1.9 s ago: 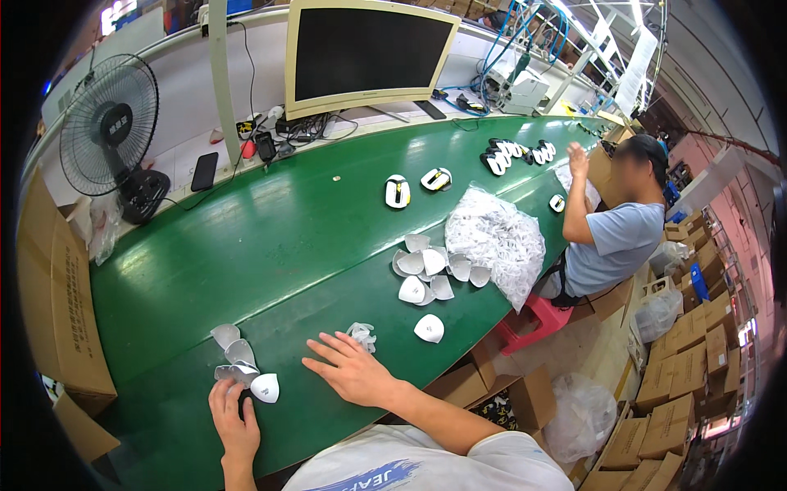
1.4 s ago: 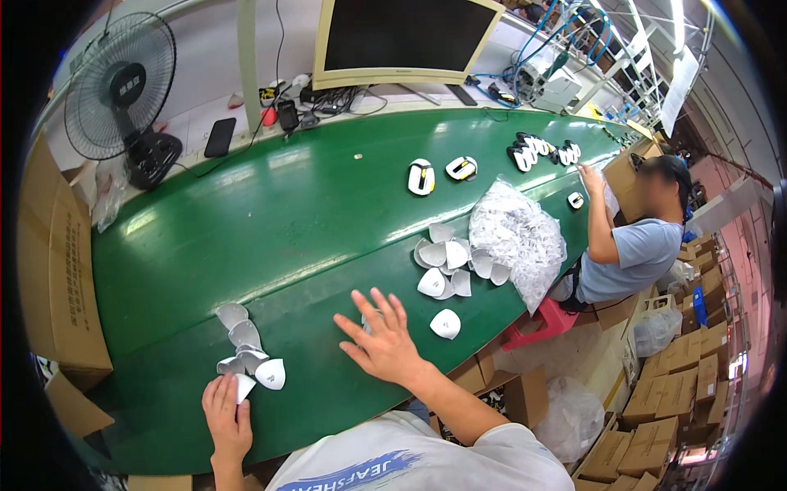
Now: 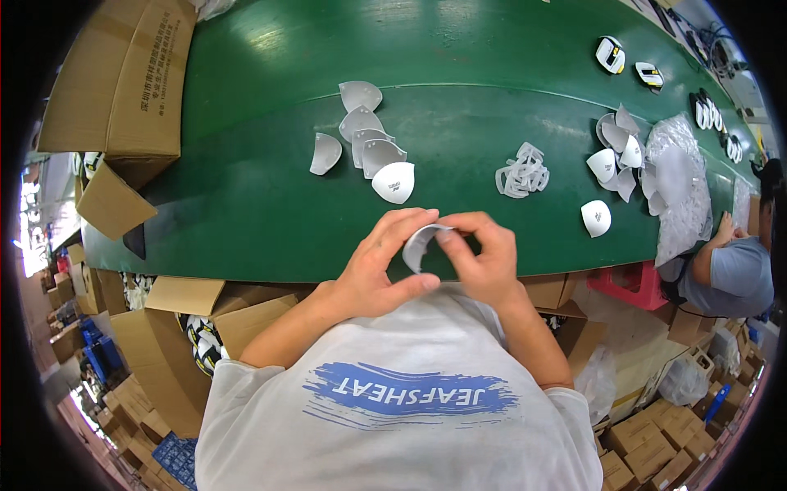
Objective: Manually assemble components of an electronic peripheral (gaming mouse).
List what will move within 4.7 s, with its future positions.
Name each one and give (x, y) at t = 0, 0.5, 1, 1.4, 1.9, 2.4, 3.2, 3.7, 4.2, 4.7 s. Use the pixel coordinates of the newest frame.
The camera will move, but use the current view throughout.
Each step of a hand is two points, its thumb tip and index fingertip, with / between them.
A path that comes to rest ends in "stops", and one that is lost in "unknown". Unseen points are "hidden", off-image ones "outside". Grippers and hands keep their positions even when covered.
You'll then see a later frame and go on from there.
white curved mouse cover: (421, 244) (444, 244) (432, 220) (496, 258) (441, 216) (393, 254) stops
left hand: (433, 278)/(431, 214) (439, 259)/(433, 228) (420, 238)/(433, 236) (424, 242)/(434, 229) (358, 183)/(362, 154) (403, 194)/(397, 148) (444, 262)/(459, 231) (544, 261)/(559, 272) (511, 284)/(530, 279) (488, 281)/(508, 265)
right hand: (439, 235)/(442, 226) (454, 236)/(431, 222) (437, 241)/(438, 196) (471, 271)/(504, 224) (430, 239)/(443, 202) (446, 253)/(454, 211) (522, 284)/(530, 277) (492, 327)/(487, 332) (496, 312)/(491, 317) (538, 316)/(519, 338)

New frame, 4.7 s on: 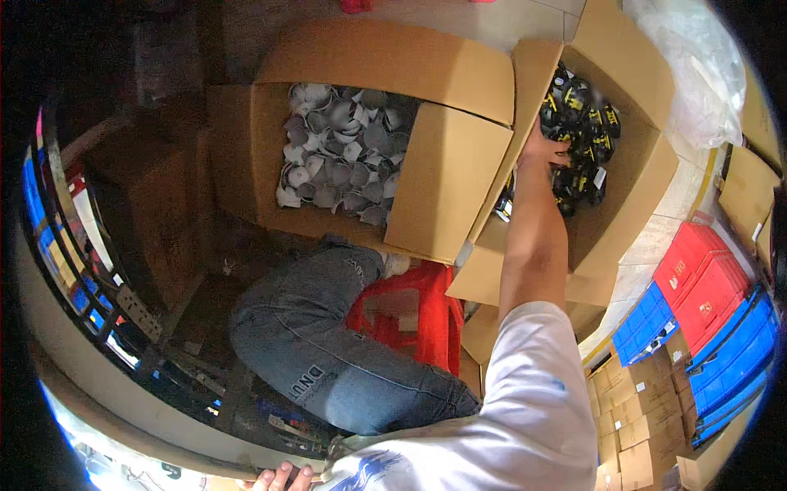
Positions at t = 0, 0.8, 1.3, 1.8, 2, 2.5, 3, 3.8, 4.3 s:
white curved mouse cover: (309, 482) (309, 482) (309, 482) (309, 482) (309, 482) (309, 482) (309, 482) (309, 482) (258, 484)
black, white and yellow mouse body: hidden hidden hidden (598, 197) (634, 338) outside (286, 466) (282, 484) (294, 482)
black, white and yellow mouse body: hidden hidden hidden hidden hidden hidden (311, 462) (306, 478) (306, 478)
left hand: (311, 485)/(302, 465) outside/(308, 477) outside/(310, 472) (295, 447)/(303, 443) (305, 446)/(302, 456) outside (306, 478)/(294, 465) (281, 481)/(275, 487) (302, 477)/(292, 485)
right hand: (532, 110)/(563, 144) (523, 104)/(541, 107) (514, 113)/(535, 94) (566, 195)/(601, 172) (571, 327)/(640, 293) outside (301, 469)/(280, 464) (323, 462)/(311, 466) (293, 474)/(271, 469)

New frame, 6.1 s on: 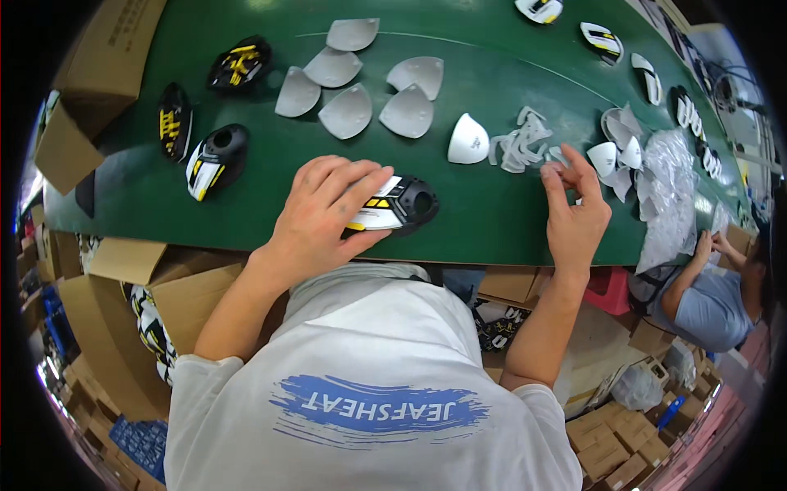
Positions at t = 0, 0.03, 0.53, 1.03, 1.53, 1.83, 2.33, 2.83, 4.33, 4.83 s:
white curved mouse cover: (467, 140) (467, 140) (467, 140) (467, 140) (467, 140) (467, 140) (467, 140) (467, 140) (461, 249) (466, 254)
black, white and yellow mouse body: (391, 204) (394, 202) (413, 202) (411, 205) (402, 205) (395, 210) (392, 207) (414, 204) (407, 202) (407, 202)
translucent curved plastic strip: hidden hidden (502, 206) (430, 218) hidden hidden hidden hidden hidden hidden
left hand: (376, 228)/(390, 170) (375, 228)/(390, 171) (393, 227)/(413, 170) (404, 236)/(435, 191) (394, 233)/(419, 169) (384, 232)/(404, 159) (382, 230)/(402, 150) (405, 229)/(428, 154) (453, 282)/(457, 254) (454, 304)/(455, 271)
right hand: (547, 170)/(558, 150) (550, 170)/(563, 148) (517, 218)/(531, 208) (426, 232)/(433, 227) (422, 231)/(429, 224) (413, 234)/(411, 208) (444, 240)/(412, 212) (475, 215)/(461, 178) (466, 262)/(483, 222) (450, 272)/(464, 226)

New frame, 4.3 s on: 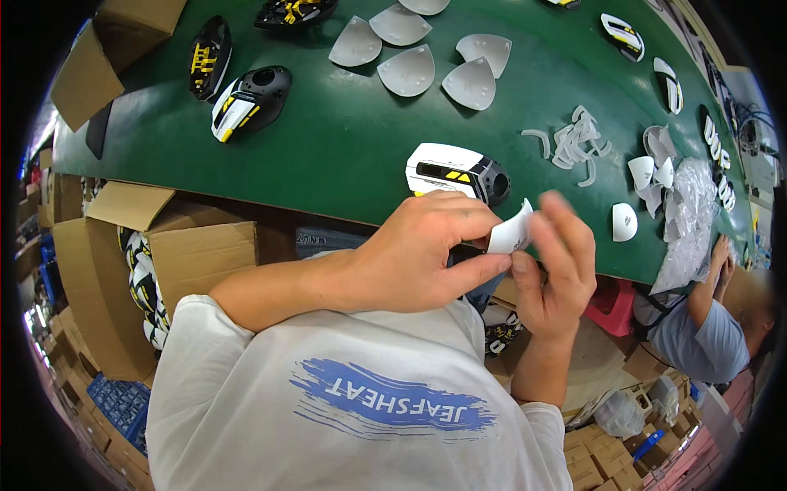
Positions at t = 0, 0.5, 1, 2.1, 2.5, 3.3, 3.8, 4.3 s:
white curved mouse cover: (512, 231) (514, 238) (512, 192) (496, 184) (496, 184) (485, 218) (213, 175) hidden
black, white and yellow mouse body: (457, 174) (457, 174) (473, 187) (462, 180) (466, 182) (437, 216) (196, 189) hidden
left hand: (495, 266)/(503, 237) (492, 290)/(498, 255) (444, 207)/(484, 153) (450, 201)/(483, 128) (452, 202)/(479, 140) (446, 260)/(464, 157) (200, 241)/(169, 188) (114, 255)/(99, 244)
right hand: (510, 248)/(536, 206) (486, 259)/(514, 208) (494, 219)/(507, 165) (564, 68)/(601, 31) (554, 55)/(568, 10) (449, 258)/(468, 211) (441, 213)/(423, 186) (499, 182)/(496, 163)

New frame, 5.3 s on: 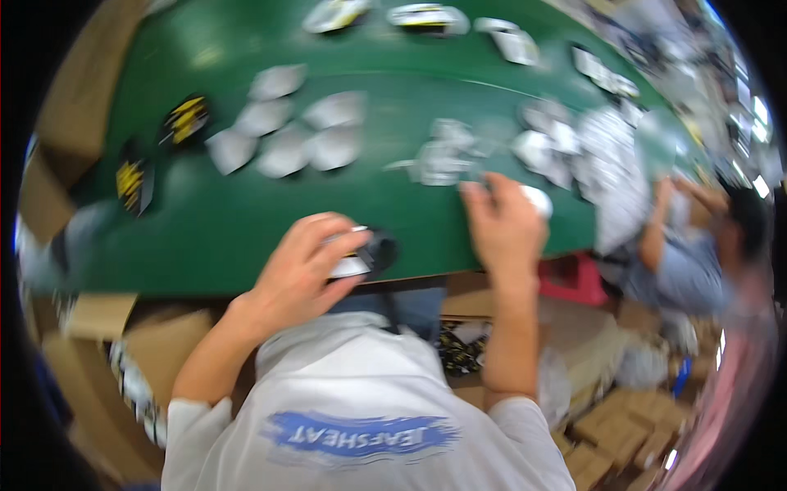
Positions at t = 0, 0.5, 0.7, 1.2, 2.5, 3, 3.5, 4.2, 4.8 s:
white curved mouse cover: (332, 149) (332, 149) (332, 149) (332, 149) (332, 149) (332, 149) (332, 149) (403, 250) (398, 222)
black, white and yellow mouse body: (359, 253) (368, 239) (367, 236) (372, 238) (347, 231) (368, 232) (369, 235) (349, 224) (359, 235)
translucent curved plastic strip: hidden (445, 209) (432, 215) (394, 232) hidden hidden hidden hidden hidden
left hand: (346, 277)/(361, 235) (350, 261)/(368, 215) (349, 262)/(366, 213) (372, 261)/(381, 194) (341, 261)/(354, 197) (369, 258)/(391, 194) (368, 256)/(378, 200) (392, 283)/(391, 266) (353, 256)/(365, 192)
right hand: (469, 186)/(483, 182) (447, 206)/(455, 190) (431, 216)/(445, 196) (391, 245)/(399, 219) (396, 261)/(361, 241) (434, 258)/(391, 246) (375, 176)/(367, 158) (399, 286)/(419, 217) (403, 242)/(387, 200)

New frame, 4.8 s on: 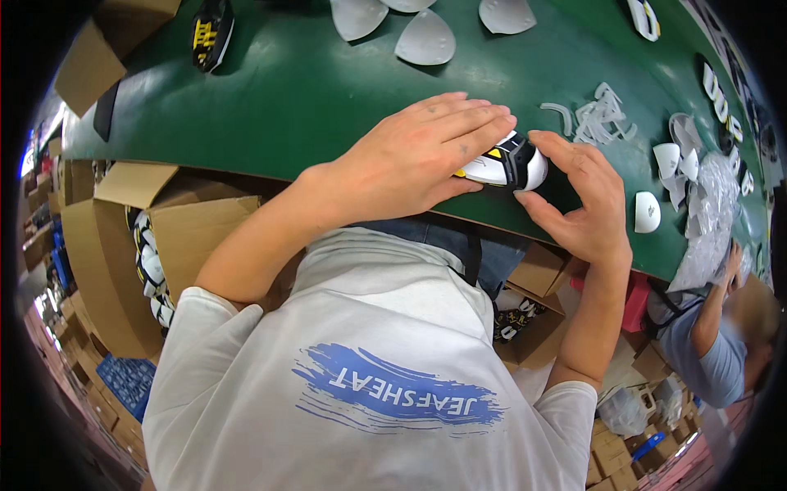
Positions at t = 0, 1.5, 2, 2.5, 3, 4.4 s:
white curved mouse cover: (536, 168) (518, 187) (518, 187) (526, 169) (131, 256) hidden
black, white and yellow mouse body: (494, 163) (482, 154) (488, 154) (477, 159) (136, 280) hidden
black, white and yellow mouse body: (211, 33) (211, 33) (211, 33) (211, 33) (211, 33) (421, 136)
left hand: (467, 184)/(516, 119) (476, 172)/(512, 109) (474, 172)/(508, 109) (470, 194)/(490, 115) (141, 277)/(119, 269) (403, 154)/(410, 91)
right hand: (527, 192)/(535, 139) (563, 80)/(570, 32) (552, 24)/outside (518, 192)/(532, 153) (356, 75)/(354, 48) (560, 122)/(569, 112)

